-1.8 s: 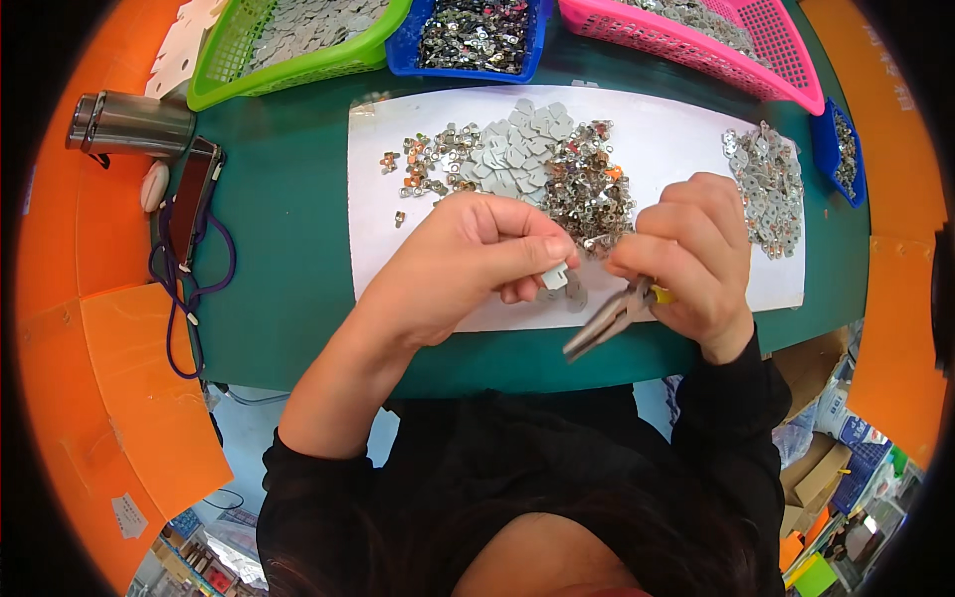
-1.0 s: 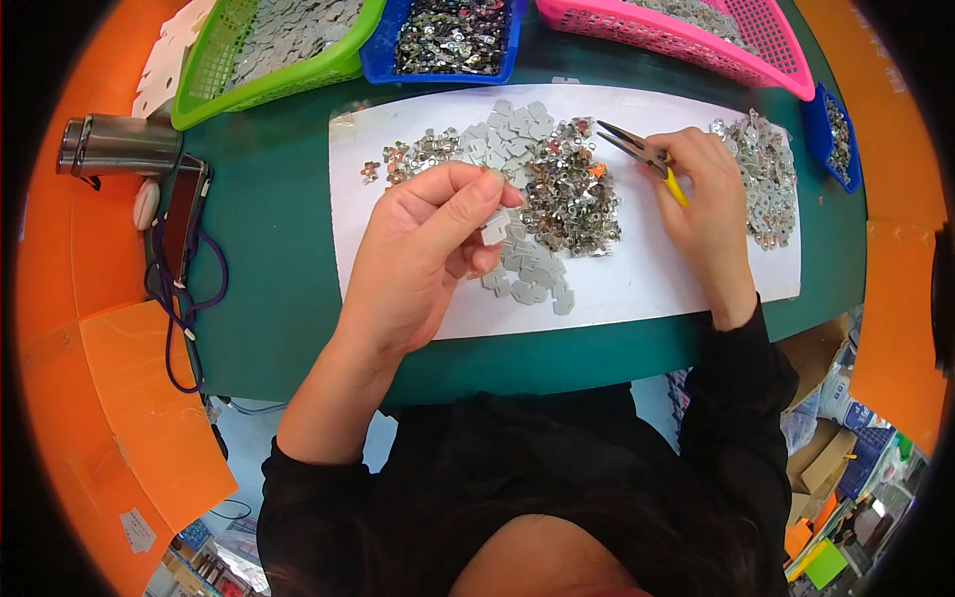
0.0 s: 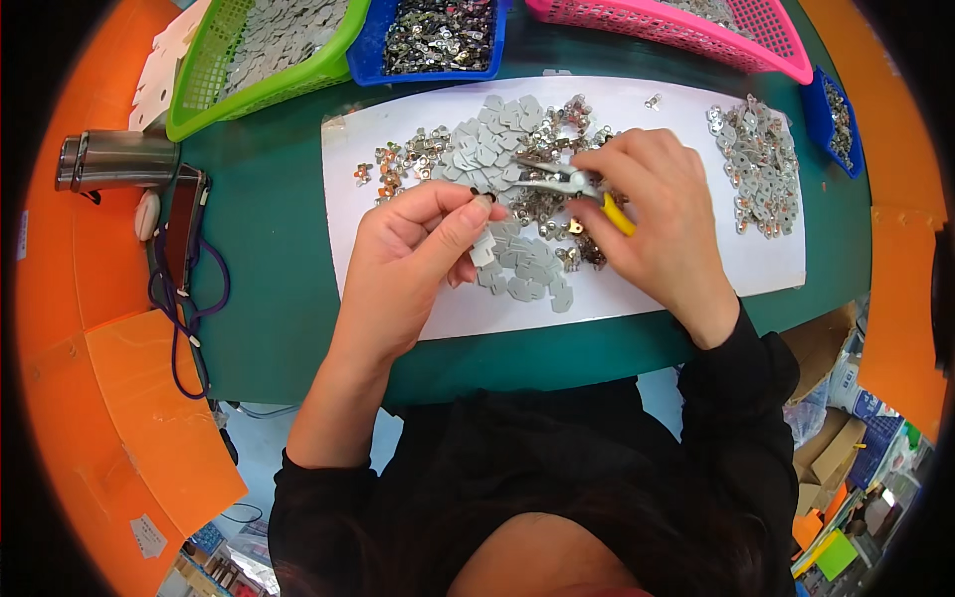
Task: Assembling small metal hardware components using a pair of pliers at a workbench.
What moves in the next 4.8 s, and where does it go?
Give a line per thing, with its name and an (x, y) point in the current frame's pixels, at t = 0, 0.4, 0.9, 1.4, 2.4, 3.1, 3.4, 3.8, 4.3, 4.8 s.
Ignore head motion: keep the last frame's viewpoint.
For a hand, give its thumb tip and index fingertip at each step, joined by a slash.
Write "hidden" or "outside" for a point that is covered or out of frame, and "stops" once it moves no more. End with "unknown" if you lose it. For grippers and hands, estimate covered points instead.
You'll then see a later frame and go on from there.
yellow-handled needle-nose pliers: (579, 184) (621, 185) (568, 223) (592, 195) (568, 222) (619, 242) (593, 246) (588, 248) (586, 264) (576, 290)
small flat grey plate: (482, 248) (483, 255) (494, 247) (506, 240) (524, 256) (507, 262) (510, 260) (508, 258) (503, 266) (498, 277)
left hand: (475, 208)/(487, 205) (484, 221)/(493, 212) (511, 266)/(520, 247) (502, 235)/(524, 199) (509, 258)/(508, 218) (490, 262)/(499, 232) (497, 260)/(507, 232) (494, 259)/(502, 235) (485, 266)/(488, 257) (487, 276)/(482, 275)
right hand: (588, 210)/(589, 173) (601, 210)/(592, 181) (552, 246)/(552, 232) (571, 213)/(575, 200) (559, 239)/(567, 215) (601, 282)/(613, 203) (588, 271)/(592, 200) (583, 278)/(588, 206) (586, 286)/(593, 240) (578, 281)/(581, 331)

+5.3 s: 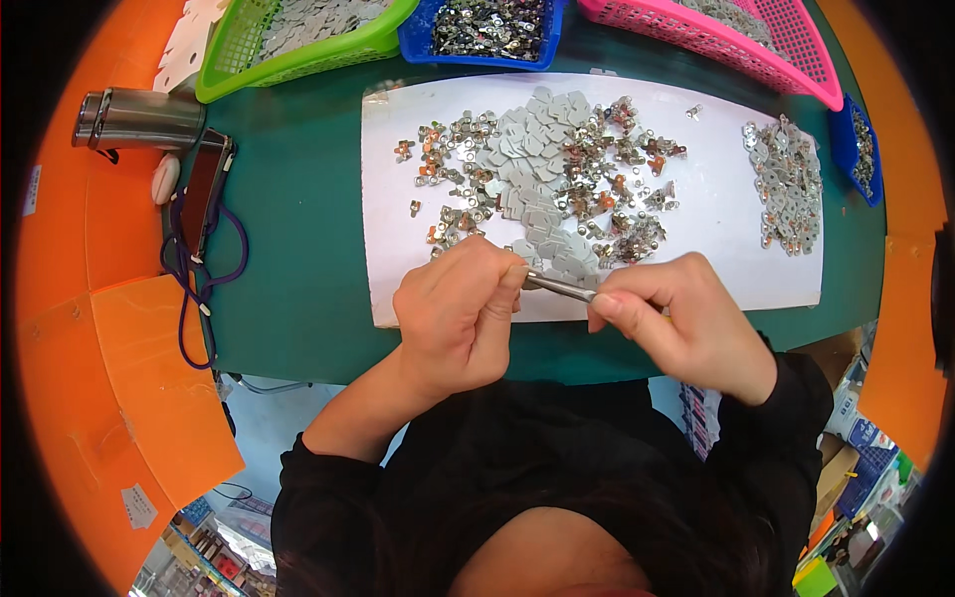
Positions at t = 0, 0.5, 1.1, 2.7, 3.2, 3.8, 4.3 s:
yellow-handled needle-nose pliers: (591, 297) (615, 279) (629, 278) (520, 239) (568, 210) stops
small flat grey plate: (542, 265) (544, 265) (552, 278) (382, 275) (468, 244) (475, 241) (473, 238)
left hand: (515, 268)/(517, 276) (526, 263)/(526, 271) (524, 280)/(533, 278) (348, 268)/(376, 274) (434, 231)/(479, 238) (444, 231)/(478, 243) (443, 228)/(480, 233)
right hand: (603, 304)/(607, 328) (627, 295)/(629, 276) (645, 296)/(663, 269) (533, 238)/(523, 227) (552, 220)/(547, 206) stops

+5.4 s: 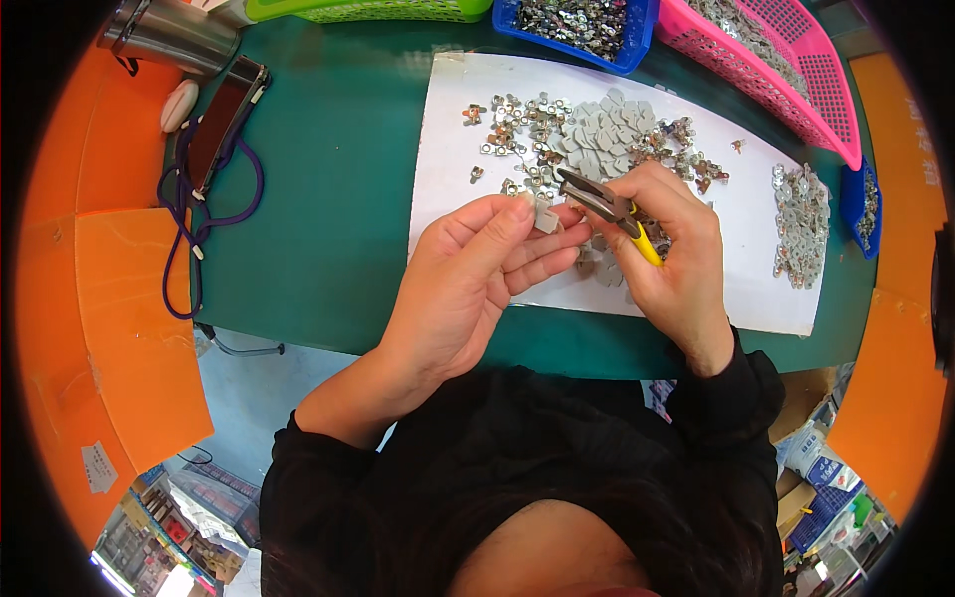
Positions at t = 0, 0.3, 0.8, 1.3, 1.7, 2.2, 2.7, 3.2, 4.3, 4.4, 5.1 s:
yellow-handled needle-nose pliers: (618, 210) (613, 219) (587, 229) (564, 318) (554, 328) (618, 284) (642, 239) (647, 234) (636, 277) (635, 276) (618, 270)
small flat grey plate: (543, 216) (537, 213) (449, 185) (384, 226) (422, 252) (539, 248) (565, 249) (584, 302) (521, 262) stops
small silver metal clip: hidden hidden hidden (552, 255) hidden hidden hidden (603, 293) (541, 261) stops
left hand: (517, 198)/(551, 209) (510, 199)/(544, 208) (416, 185)/(454, 179) (356, 235)/(393, 220) (393, 254)/(429, 248) (511, 235)/(544, 255) (535, 247)/(575, 252) (574, 291)/(591, 271) (526, 263)/(541, 238) (527, 262)/(541, 238) (536, 264)/(533, 237)
right hand: (610, 221)/(605, 202) (614, 232)/(606, 199) (596, 241)/(589, 212) (593, 323)/(559, 269) (581, 318)/(557, 287) (615, 276)/(611, 241) (609, 231)/(624, 222) (629, 249)/(617, 263) (655, 271)/(641, 215) (654, 266)/(640, 214) (652, 263)/(632, 215)

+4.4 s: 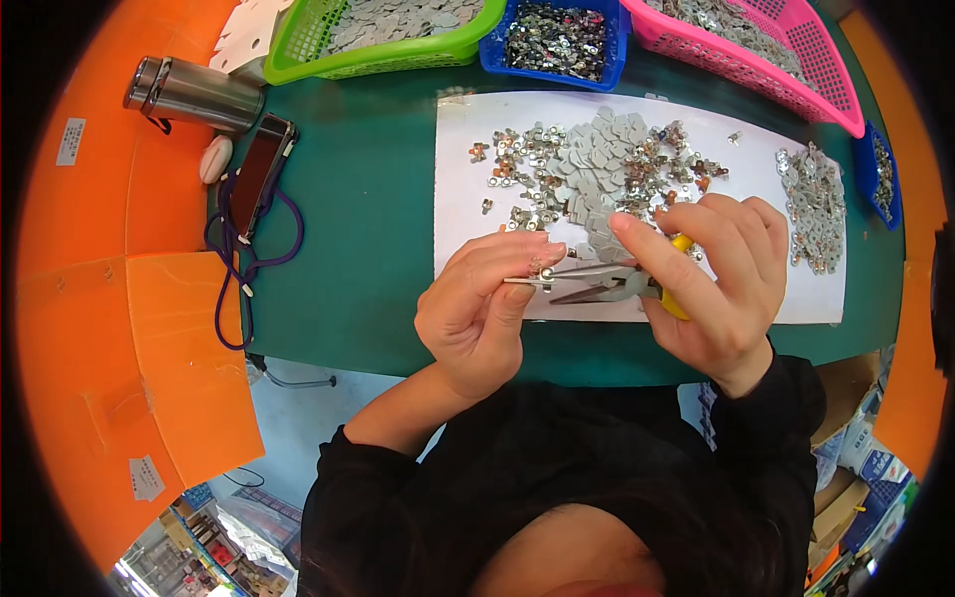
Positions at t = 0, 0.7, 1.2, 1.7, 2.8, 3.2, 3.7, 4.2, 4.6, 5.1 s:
yellow-handled needle-nose pliers: (633, 282) (619, 279) (610, 277) (603, 274) (598, 278) (606, 271) (608, 275) (630, 278) (618, 266) (630, 256)
small flat grey plate: (525, 281) (531, 284) (522, 278) (518, 276) (503, 274) (504, 269) (521, 271) (512, 248) (525, 256) (545, 247)
small silver metal clip: (545, 278) (547, 278) (538, 276) (533, 273) (523, 276) (524, 269) hidden hidden hidden hidden
left hand: (529, 280)/(541, 258) (538, 281)/(535, 258) (520, 276)/(531, 257) (518, 270)/(526, 250) (480, 285)/(514, 258) (483, 280)/(515, 253) (505, 270)/(532, 252) (505, 256)/(533, 250) (520, 262)/(547, 252) (533, 244)/(564, 257)
right hand: (655, 271)/(624, 223) (656, 269)/(620, 225) (646, 276)/(611, 231) (642, 276)/(609, 232) (633, 285)/(598, 236) (641, 277)/(607, 223) (641, 280)/(610, 238) (636, 294)/(613, 253) (659, 274)/(620, 221) (680, 251)/(639, 215)

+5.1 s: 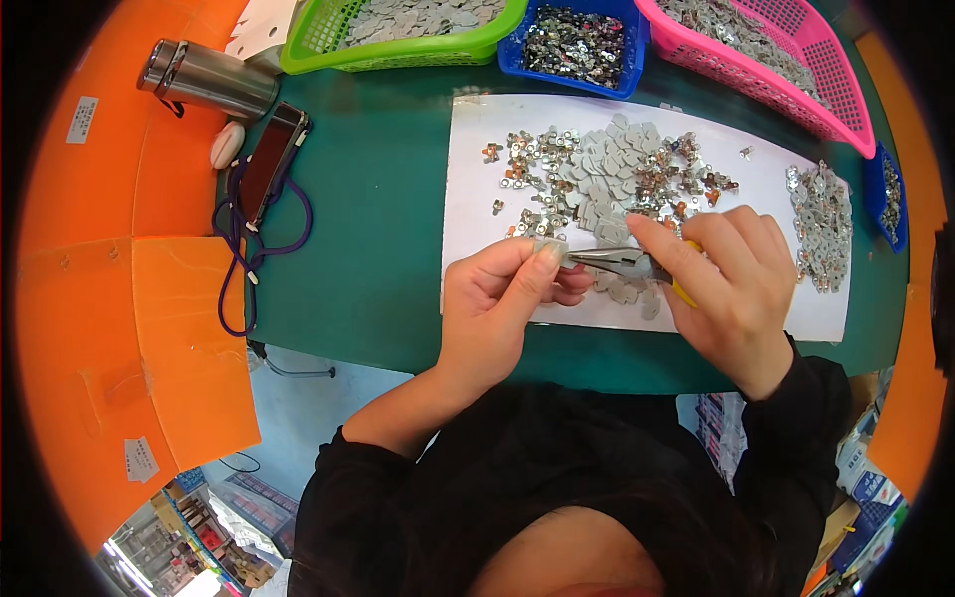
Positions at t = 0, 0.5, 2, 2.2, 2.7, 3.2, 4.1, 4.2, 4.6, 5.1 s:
yellow-handled needle-nose pliers: (637, 264) (640, 247) (597, 243) (598, 243) (575, 271) (586, 292) (611, 269) (599, 280) (605, 296) (605, 300)
small flat grey plate: (554, 251) (529, 240) (553, 241) (548, 242) (466, 265) (523, 291) (530, 264) (520, 255) (526, 260) (531, 263)
left hand: (541, 247)/(572, 261) (508, 221)/(525, 269) (528, 236)/(560, 266) (523, 237)/(557, 263) (446, 265)/(480, 269) (514, 286)/(539, 283) (526, 272)/(543, 258) (514, 266)/(537, 259) (516, 261)/(540, 260) (521, 268)/(541, 266)
right hand: (687, 262)/(649, 223) (616, 269)/(610, 244) (580, 269)/(588, 235) (582, 264)/(589, 234) (599, 283)/(589, 254) (575, 298)/(559, 271) (612, 286)/(601, 260) (614, 291)/(604, 288) (619, 277)/(598, 344) (610, 291)/(603, 334)

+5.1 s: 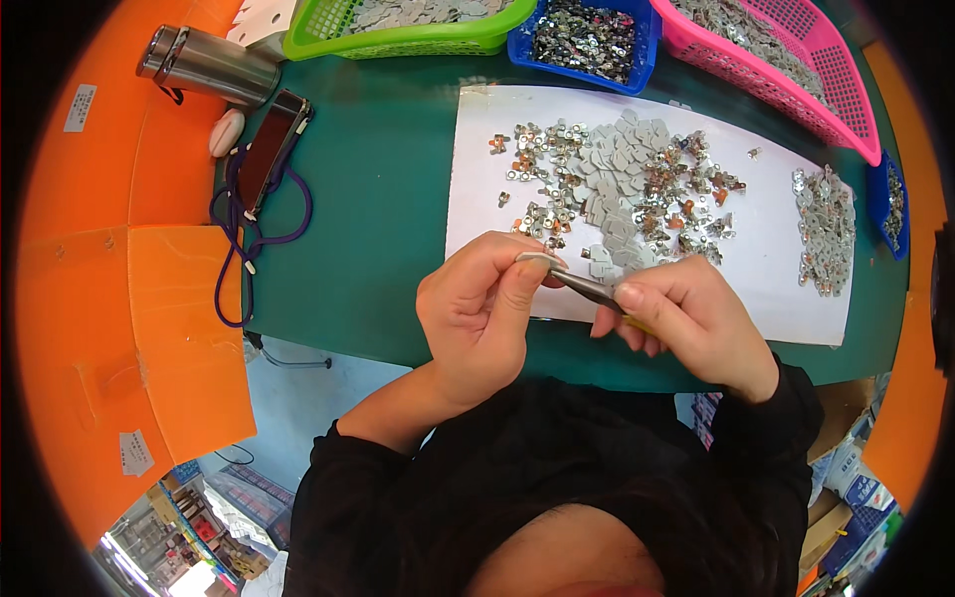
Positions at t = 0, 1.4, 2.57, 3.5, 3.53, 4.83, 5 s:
yellow-handled needle-nose pliers: (612, 297) (655, 281) (661, 276) (669, 282) (669, 281) (643, 267) (638, 264)
small flat grey plate: (539, 258) (587, 260) (591, 261) (593, 271) (593, 269) (576, 236) (570, 231)
left hand: (529, 263)/(548, 261) (578, 257)/(570, 276) (582, 260)/(582, 277) (588, 271)/(586, 282) (587, 271)/(586, 281) (568, 236)/(585, 250) (565, 234)/(582, 247)
right hand: (618, 289)/(608, 331) (671, 292)/(675, 281) (674, 296)/(681, 268) (679, 298)/(686, 275) (680, 298)/(687, 276) (645, 278)/(644, 270) (639, 276)/(636, 267)

